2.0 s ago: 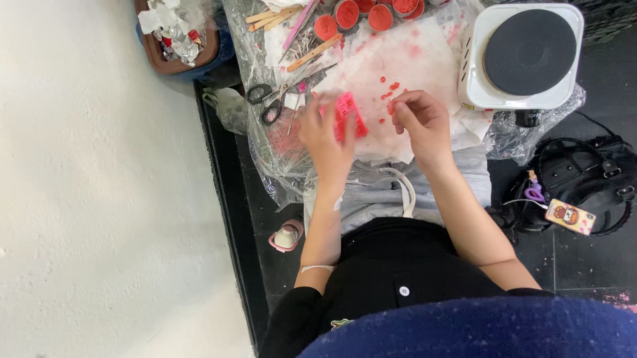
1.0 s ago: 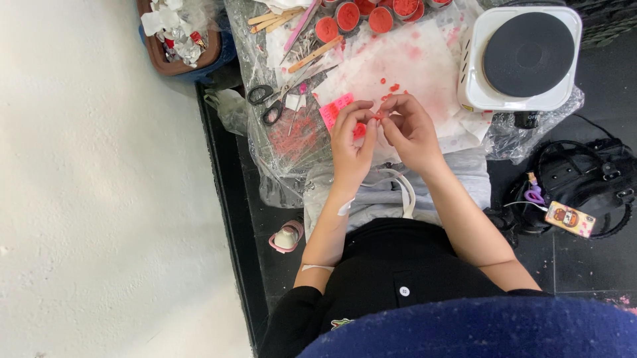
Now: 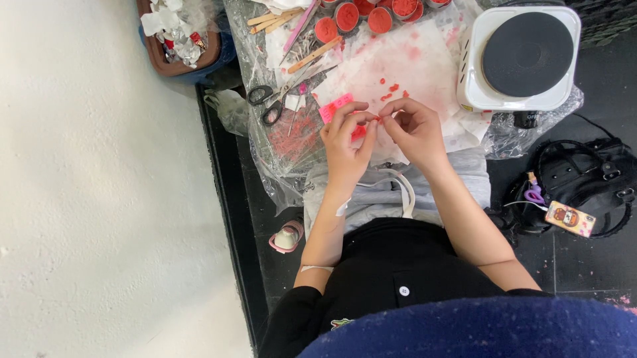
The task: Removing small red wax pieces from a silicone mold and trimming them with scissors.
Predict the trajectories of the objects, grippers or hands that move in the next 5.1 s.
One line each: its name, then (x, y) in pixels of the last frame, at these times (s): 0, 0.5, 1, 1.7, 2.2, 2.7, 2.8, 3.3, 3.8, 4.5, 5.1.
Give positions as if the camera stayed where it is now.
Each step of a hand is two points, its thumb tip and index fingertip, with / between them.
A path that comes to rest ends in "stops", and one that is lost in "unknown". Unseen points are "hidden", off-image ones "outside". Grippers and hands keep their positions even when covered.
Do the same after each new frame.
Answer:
pink silicone alphabet mold: (341, 115) (341, 115) (349, 118) (348, 119) (361, 145) (363, 136) (359, 129) (379, 138) (382, 139) (386, 138) (390, 125)
small red wax piece: (379, 118) (376, 119) (380, 123) (391, 131) (401, 138) stops
left hand: (377, 125)/(373, 119) (374, 125)/(370, 120) (359, 108)/(352, 104) (349, 123)/(334, 102) (356, 139)/(347, 126) (357, 140)/(348, 130) (349, 135)/(339, 126) (353, 139)/(354, 122) (363, 139)/(369, 124) (378, 142)/(387, 128) (365, 138)/(375, 130)
right hand: (386, 119)/(383, 114) (385, 119)/(382, 117) (386, 121)/(387, 114) (375, 133)/(378, 132) unknown

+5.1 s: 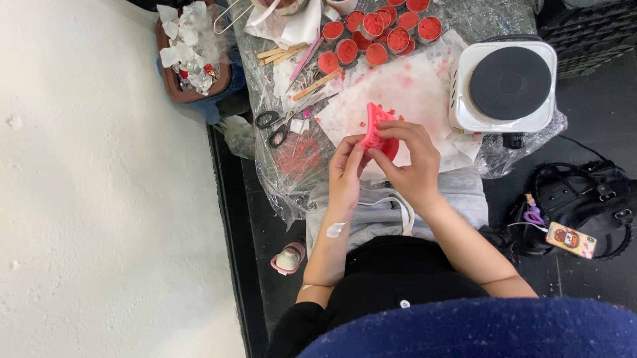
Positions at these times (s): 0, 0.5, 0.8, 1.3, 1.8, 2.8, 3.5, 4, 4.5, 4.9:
pink silicone alphabet mold: (379, 132) (374, 134) (372, 135) (368, 133) (370, 127) (374, 135) (352, 147) (340, 139) stops
small red wax piece: hidden hidden hidden hidden hidden (398, 127) (410, 123) (381, 147) (374, 144) (374, 143)
left hand: (358, 146)/(367, 139) (359, 149)/(366, 139) (361, 151)/(365, 141) (358, 151)/(362, 149) (370, 155)/(371, 149) (350, 148)/(355, 146) (331, 140)/(337, 140) (376, 154)/(375, 143) (370, 149)/(367, 144) (370, 148)/(368, 146)
right hand: (371, 149)/(383, 133) (370, 152)/(378, 136) (371, 151)/(377, 134) (370, 155)/(373, 136) (378, 148)/(384, 141) (407, 126)/(405, 126) (422, 120)/(416, 120) (387, 146)/(384, 142) (380, 149)/(375, 142) (380, 148)/(377, 143)

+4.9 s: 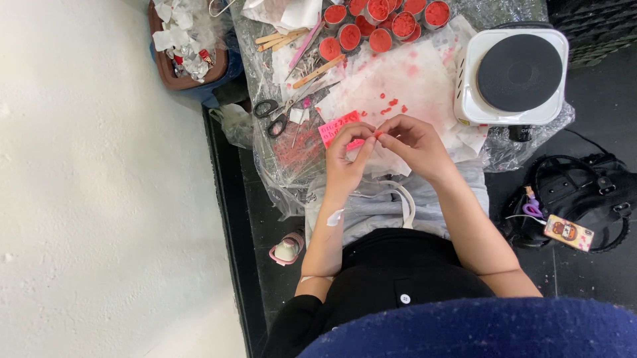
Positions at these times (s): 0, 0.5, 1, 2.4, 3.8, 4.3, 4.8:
pink silicone alphabet mold: (341, 130) (341, 130) (341, 130) (341, 130) (348, 148) (363, 127) (388, 132)
small red wax piece: (376, 134) (376, 136) (376, 139) (400, 122) (402, 147) hidden hidden
left hand: (372, 140)/(370, 138) (372, 141)/(372, 136) (371, 141)/(371, 138) (357, 135)/(361, 131) (355, 157)/(342, 129) (356, 131)/(350, 112) (360, 134)/(365, 125)
right hand: (382, 139)/(380, 134) (382, 141)/(380, 138) (379, 146)/(380, 142) (400, 132)/(407, 128) unknown

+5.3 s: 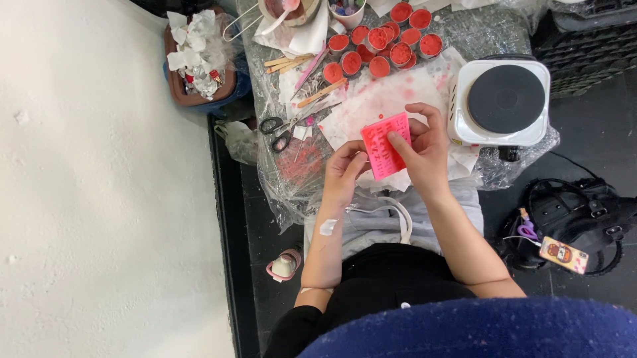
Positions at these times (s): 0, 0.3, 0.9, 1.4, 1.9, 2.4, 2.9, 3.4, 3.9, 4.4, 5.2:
pink silicone alphabet mold: (387, 145) (390, 144) (372, 136) (370, 133) (366, 125) (371, 132) (369, 133) (390, 124) (388, 122) (392, 114) (370, 125)
left hand: (363, 153)/(368, 147) (367, 155)/(371, 148) (360, 149)/(365, 139) (356, 149)/(357, 136) (359, 149)/(353, 137) (356, 149)/(361, 142) (362, 150)/(364, 146) (374, 149)/(371, 133) (376, 146)/(371, 138) (344, 135)/(340, 130) (360, 148)/(355, 133)
right hand: (390, 134)/(407, 107) (394, 134)/(411, 106) (370, 154)/(376, 136) (366, 153)/(375, 131) (384, 144)/(391, 116) (383, 151)/(389, 114) (385, 150)/(382, 122) (387, 142)/(395, 114) (386, 143)/(398, 113) (401, 131)/(405, 108) (382, 142)/(382, 113)

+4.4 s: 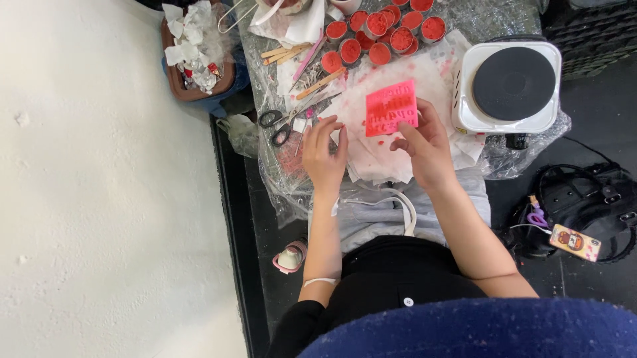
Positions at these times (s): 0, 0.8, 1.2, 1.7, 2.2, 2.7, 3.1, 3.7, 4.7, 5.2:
pink silicone alphabet mold: (391, 108) (369, 120) (368, 124) (371, 124) (375, 127) (378, 119) (380, 117) (383, 118) (395, 107) (398, 104)
small red wax piece: hidden hidden hidden hidden hidden hidden (378, 141) (377, 139) (344, 127) (356, 123)
left hand: (343, 131)/(339, 126) (360, 143)/(354, 128) (361, 145)/(354, 127) (365, 146)/(343, 120) (367, 149)/(346, 121) (373, 149)/(370, 136) (376, 147)/(371, 141) (376, 145)/(369, 138) (343, 133)/(339, 128) (358, 136)/(355, 125)
right hand: (401, 126)/(405, 101) (381, 138)/(381, 107) (381, 143)/(376, 117) (383, 142)/(377, 119) (384, 145)/(379, 116) (382, 140)/(387, 118) (383, 138)/(390, 117) (382, 138)/(388, 116) (393, 126)/(403, 110) (397, 125)/(405, 104)

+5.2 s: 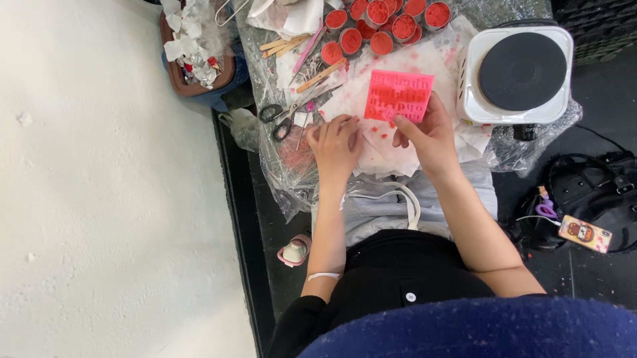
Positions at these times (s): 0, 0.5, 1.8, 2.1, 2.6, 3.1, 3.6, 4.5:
pink silicone alphabet mold: (398, 97) (386, 107) (383, 115) (380, 114) (383, 111) (374, 110) (373, 112) (378, 106)
left hand: (358, 131)/(355, 120) (364, 137)/(368, 125) (371, 144)/(364, 134) stops
right hand: (398, 119)/(405, 98) (396, 128)/(394, 105) (388, 135)/(388, 118) (387, 134)/(387, 116) (378, 144)/(381, 112) (379, 138)/(378, 115) (383, 136)/(378, 115) (387, 132)/(384, 110)

